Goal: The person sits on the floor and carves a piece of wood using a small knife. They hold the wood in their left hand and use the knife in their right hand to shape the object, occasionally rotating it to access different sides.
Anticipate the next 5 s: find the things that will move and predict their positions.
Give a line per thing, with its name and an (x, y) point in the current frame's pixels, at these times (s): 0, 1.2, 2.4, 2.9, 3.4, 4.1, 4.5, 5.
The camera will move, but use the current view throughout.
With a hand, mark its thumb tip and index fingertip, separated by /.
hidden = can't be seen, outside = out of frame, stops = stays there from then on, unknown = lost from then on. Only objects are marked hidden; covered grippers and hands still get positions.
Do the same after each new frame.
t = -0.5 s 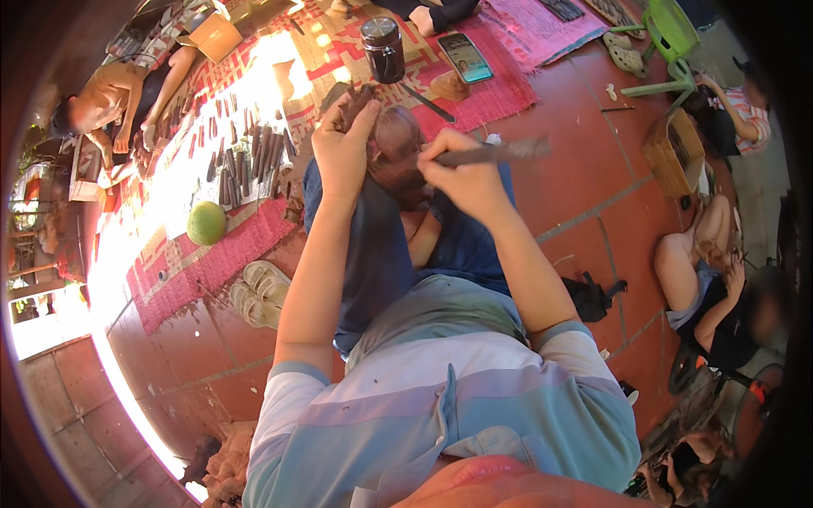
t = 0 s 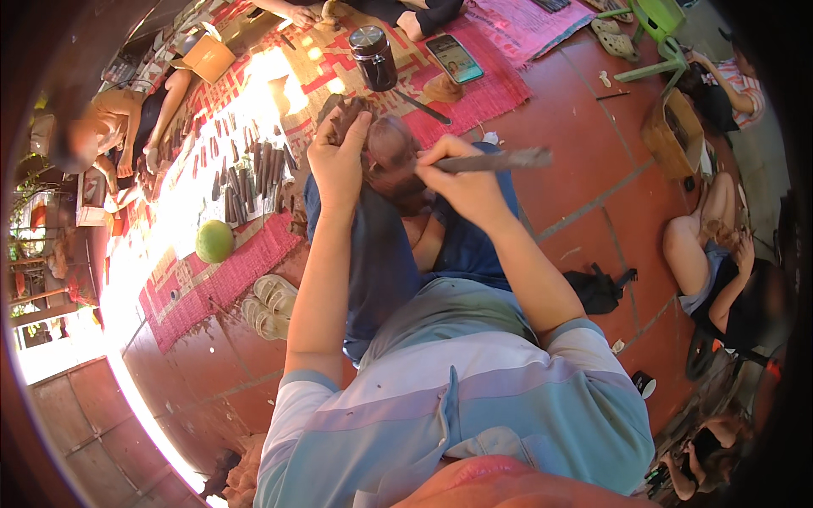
dark wooden figurine: (390, 155) (387, 154) (396, 157) (411, 148) stops
long flat metal carving knife: (485, 161) (470, 161) (527, 165) (511, 191) (504, 163) (493, 136) (505, 144) (516, 147)
left hand: (361, 117)/(353, 105) (360, 115)/(353, 102) (383, 106)/(379, 94) (392, 85)/(397, 81) (399, 91)/(401, 82) (397, 87)/(399, 83) (326, 114)/(305, 96) (287, 269)/(283, 265)
right hand: (422, 170)/(428, 168) (415, 169)/(420, 166) (479, 163)/(482, 160) (455, 186)/(456, 180) (442, 165)/(450, 166) (439, 167)/(447, 159) (450, 156)/(454, 152) (475, 154)/(471, 146)

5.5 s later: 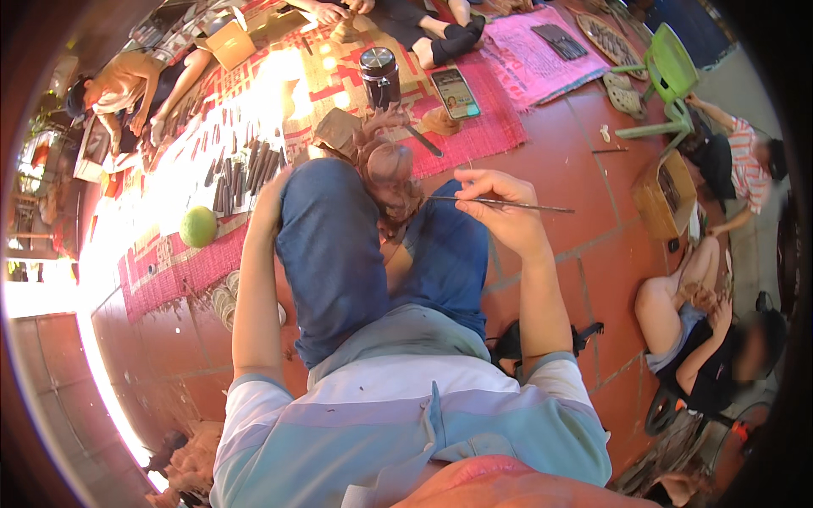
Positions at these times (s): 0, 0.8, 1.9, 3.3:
long flat metal carving knife: (503, 203) (450, 176) (452, 188) hidden
left hand: (288, 164)/(305, 165) (378, 131)/(369, 102) (388, 139)/(398, 123) (390, 142)/(402, 128)
right hand: (463, 203)/(463, 192) (420, 190)/(417, 185) (419, 194)/(418, 187) (395, 185)/(387, 168)

